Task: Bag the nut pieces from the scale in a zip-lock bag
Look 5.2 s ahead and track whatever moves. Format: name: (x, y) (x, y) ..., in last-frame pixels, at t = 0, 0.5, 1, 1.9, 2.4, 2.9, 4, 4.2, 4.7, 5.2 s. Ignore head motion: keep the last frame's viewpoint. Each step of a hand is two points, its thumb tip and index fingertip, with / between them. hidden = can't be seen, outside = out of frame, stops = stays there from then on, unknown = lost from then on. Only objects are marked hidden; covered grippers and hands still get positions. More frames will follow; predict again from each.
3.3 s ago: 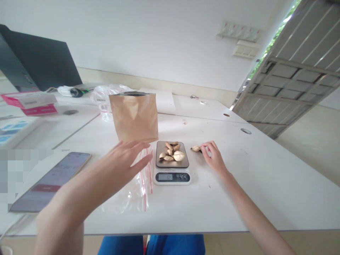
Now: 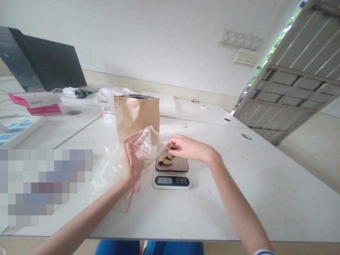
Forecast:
clear zip-lock bag with red seal: (147, 147) (145, 149) (143, 150) (147, 152) (147, 152) (144, 147) (156, 184) (155, 184) (189, 181) (178, 192)
bunch of brown nut pieces: (167, 156) (165, 159) (153, 140) (177, 113) (149, 157) (145, 152) (155, 193) (154, 192) (197, 185) (178, 200)
right hand: (168, 153)/(168, 150) (169, 161)/(166, 162) (158, 138)/(147, 130) (171, 115)/(173, 108) (166, 124)/(164, 121) (142, 161)/(150, 149) (178, 190)/(176, 179) (179, 184)/(175, 176) (208, 164)/(199, 168) (209, 170)/(200, 178)

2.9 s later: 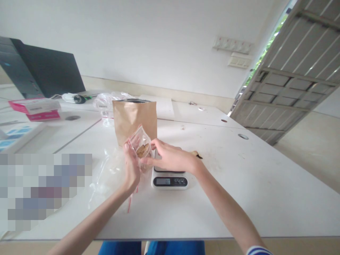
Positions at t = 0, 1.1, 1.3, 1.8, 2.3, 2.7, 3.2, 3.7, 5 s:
clear zip-lock bag with red seal: (141, 149) (153, 183) (153, 184) (185, 179) (175, 191) (171, 193) (171, 195) stops
bunch of brown nut pieces: (143, 154) (153, 191) (153, 190) (193, 182) (176, 198) (172, 198) (172, 201) (167, 204) (170, 203)
left hand: (127, 142)/(139, 134) (138, 157)/(140, 161) (130, 161)/(132, 165) (169, 183)/(169, 184) (152, 176)/(154, 182) (149, 174)/(152, 179) (150, 176)/(152, 182) (150, 180)/(150, 175) (155, 186)/(158, 180)
right hand: (140, 162)/(148, 151) (175, 188)/(173, 179) (175, 183)/(172, 176) (203, 163)/(195, 167) (203, 169)/(196, 176) (199, 174)/(194, 186) (200, 176)/(194, 187) (198, 195)/(185, 188) (184, 186)/(182, 184)

